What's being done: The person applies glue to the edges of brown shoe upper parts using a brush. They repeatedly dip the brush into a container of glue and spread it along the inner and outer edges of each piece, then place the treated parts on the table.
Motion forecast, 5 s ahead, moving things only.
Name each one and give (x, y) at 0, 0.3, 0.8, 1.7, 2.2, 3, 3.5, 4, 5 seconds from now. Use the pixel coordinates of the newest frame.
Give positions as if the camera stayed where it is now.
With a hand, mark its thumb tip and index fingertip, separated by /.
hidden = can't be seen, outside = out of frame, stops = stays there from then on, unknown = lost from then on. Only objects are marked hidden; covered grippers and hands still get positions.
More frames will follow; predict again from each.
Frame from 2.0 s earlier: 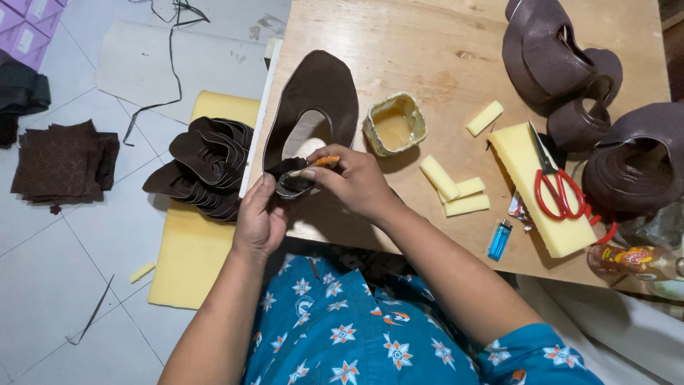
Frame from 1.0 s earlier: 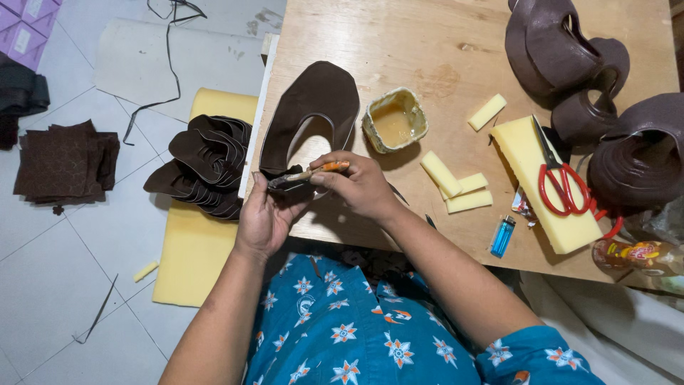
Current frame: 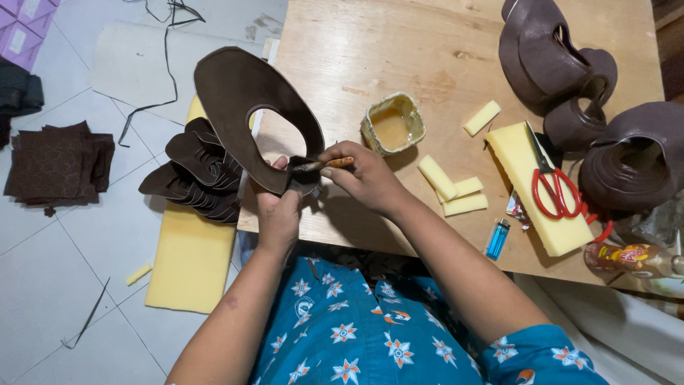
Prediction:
orange-handled glue brush: (326, 165) (327, 174) (390, 140) (369, 158) (356, 167) (336, 178) (345, 172) (348, 177) (342, 184)
brown leather shoe upper: (260, 112) (277, 112) (277, 112) (322, 112) (336, 112) (323, 110) (316, 111) (327, 116) (314, 113)
left hand: (297, 190)/(284, 163) (293, 177)/(280, 163) (293, 177)/(276, 160) (305, 166)/(289, 150) (311, 162)/(293, 147) (302, 160)/(282, 152) (304, 169)/(281, 158) (311, 170)/(286, 158) (304, 167)/(287, 161)
right hand: (327, 172)/(326, 160) (326, 182)/(326, 171) (398, 130)/(403, 124) (372, 162)/(373, 154) (358, 165)/(366, 157) (332, 183)/(336, 172) (343, 161)/(346, 161) (348, 174)/(354, 171) (339, 193)/(341, 181)

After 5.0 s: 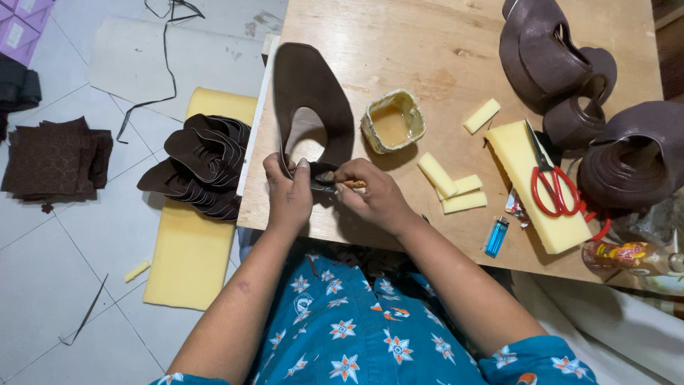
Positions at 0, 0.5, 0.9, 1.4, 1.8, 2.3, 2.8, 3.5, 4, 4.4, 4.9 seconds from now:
orange-handled glue brush: (342, 181) (337, 169) (352, 159) (364, 174) (357, 174) (337, 176) (327, 181) (334, 183) (336, 178) (332, 179) (364, 147)
brown leather shoe upper: (314, 110) (299, 108) (277, 116) (302, 109) (337, 119) (315, 119) (301, 117) (247, 141) (238, 167) (240, 178) (245, 178)
left hand: (304, 164)/(286, 158) (307, 167)/(290, 163) (318, 172)/(302, 166) (307, 161)/(294, 160) (317, 170)/(298, 164) (299, 169)/(291, 157) (268, 159)/(289, 163) (285, 180)/(299, 197) (293, 174)/(286, 181) (293, 179)/(287, 192) (293, 177)/(283, 176)
right hand: (339, 190)/(341, 178) (341, 190)/(342, 176) (360, 169)/(358, 158) (366, 178)/(369, 170) (353, 177)/(361, 168) (343, 175)/(339, 172) (332, 188)/(328, 179) (332, 193)/(332, 181) (332, 187)/(332, 173) (323, 185)/(323, 176) (358, 159)/(346, 150)

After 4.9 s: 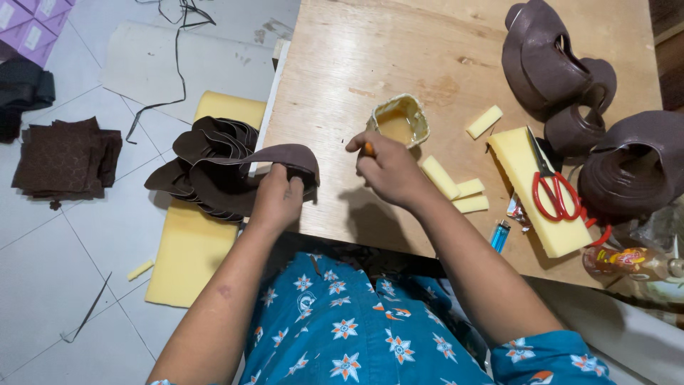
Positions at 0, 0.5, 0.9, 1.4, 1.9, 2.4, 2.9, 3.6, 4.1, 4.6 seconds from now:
orange-handled glue brush: (369, 150) (333, 161) (386, 205) (410, 180) (367, 191) (375, 196) (371, 194) (387, 189) (360, 189) (372, 179)
brown leather shoe upper: (251, 179) (252, 178) (286, 159) (307, 148) (321, 146) (334, 177) (329, 183) (326, 177) (317, 231) (330, 208)
left hand: (298, 179)/(288, 177) (303, 195)/(291, 183) (298, 185)/(307, 184) (311, 177)/(300, 164) (324, 179)/(315, 164) (315, 180)/(311, 172) (308, 181)/(309, 174) (298, 167)/(308, 180) (303, 178)/(319, 198) (276, 179)/(277, 163)
right hand: (362, 161)/(351, 152) (325, 169)/(330, 165) (360, 175)/(357, 182) (424, 163)/(406, 163) (362, 202)/(361, 190) (376, 194)/(377, 189) (376, 197)/(374, 192) (383, 195)/(386, 191) (347, 194)/(342, 175) (355, 191)/(360, 186)

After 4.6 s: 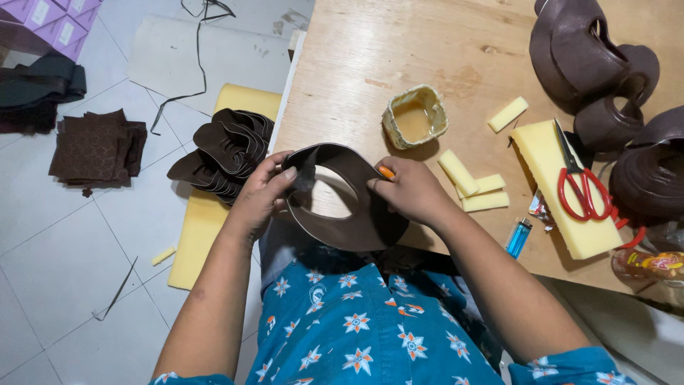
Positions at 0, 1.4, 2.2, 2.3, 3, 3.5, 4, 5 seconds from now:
orange-handled glue brush: (387, 173) (367, 232) (350, 220) (357, 224) (374, 230) (348, 194) (347, 212) (366, 200)
brown leather shoe upper: (344, 201) (329, 212) (347, 237) (349, 236) (349, 226) (355, 233) (360, 226) (366, 216)
left hand: (291, 172)/(292, 156) (296, 183)/(316, 171) (315, 187)/(330, 175) (316, 185)/(331, 173) (310, 178)/(328, 170) (307, 180)/(324, 166) (307, 182)/(323, 159) (306, 177)/(331, 158)
right hand: (369, 184)/(374, 180) (360, 240)/(355, 233) (348, 230)/(337, 219) (354, 233)/(346, 224) (373, 239)/(369, 230) (345, 195)/(343, 192) (348, 209)/(345, 212) (371, 212)/(370, 204)

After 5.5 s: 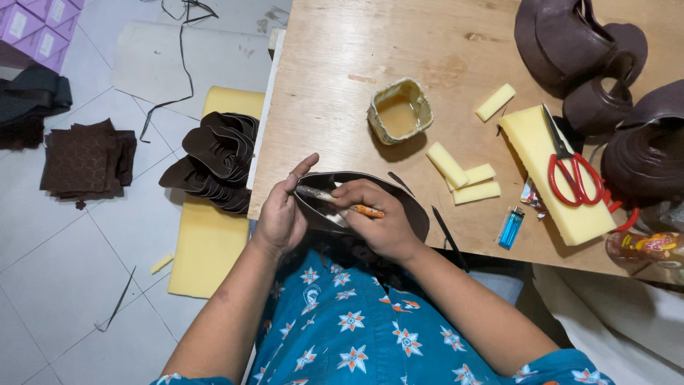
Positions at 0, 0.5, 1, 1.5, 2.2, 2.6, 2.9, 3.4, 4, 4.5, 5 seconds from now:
orange-handled glue brush: (342, 202) (360, 190) (435, 183) (499, 151) (493, 154) (486, 165) (483, 163) (457, 164) (435, 115) (401, 177) (431, 216)
brown leather shoe upper: (358, 212) (360, 206) (344, 210) (318, 36) outside outside stops
brown leather shoe upper: (569, 32) (569, 32) (569, 32) (569, 32) (569, 32) (569, 32) (569, 32) (562, 17) (438, 29) (326, 98) (316, 176)
left hand: (295, 177)/(318, 156) (298, 179)/(321, 158) (272, 169)/(298, 158) (237, 91)/(273, 76) outside outside outside (551, 94)/(594, 49) (380, 105)/(406, 111) (338, 199)/(343, 173) (341, 194)/(345, 187)
right hand: (349, 217)/(340, 207) (361, 208)/(359, 198) (425, 169)/(419, 151) (439, 123)/(460, 113) (427, 158)/(464, 108) (424, 169)/(461, 120) (422, 166)/(458, 118) (409, 153)/(416, 122) (422, 109)/(430, 113) (375, 177)/(371, 168) (378, 208)/(370, 198)

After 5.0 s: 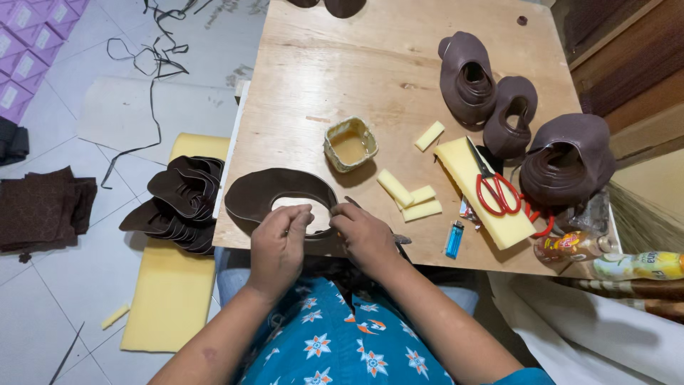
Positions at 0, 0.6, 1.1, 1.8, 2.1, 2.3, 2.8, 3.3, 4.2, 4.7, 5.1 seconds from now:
orange-handled glue brush: (387, 235) (370, 221) (373, 227) (350, 211) (352, 191) (356, 182) (358, 181) (356, 156) (377, 139) (387, 166) (334, 182)
brown leather shoe upper: (280, 203) (278, 209) (276, 206) (267, 220) (270, 212) (275, 212) (273, 223) (270, 227) (267, 227) stops
left hand: (303, 218)/(307, 212) (330, 226)/(351, 229) (329, 219)/(329, 214) (328, 204)/(321, 213) (319, 194)/(318, 199) (316, 193)/(320, 195) (323, 201)/(322, 203) (303, 206)/(300, 197) (298, 199)/(291, 202) (304, 200)/(291, 189) (313, 208)/(284, 174)
right hand: (340, 232)/(331, 222) (339, 226)/(343, 229) (343, 225)/(345, 226) (331, 216)/(341, 198) (330, 198)/(341, 179) (335, 190)/(346, 173) (337, 188)/(346, 173) (340, 158)/(338, 158) (376, 140)/(381, 130) (405, 147)/(401, 147) (345, 175)/(341, 170)

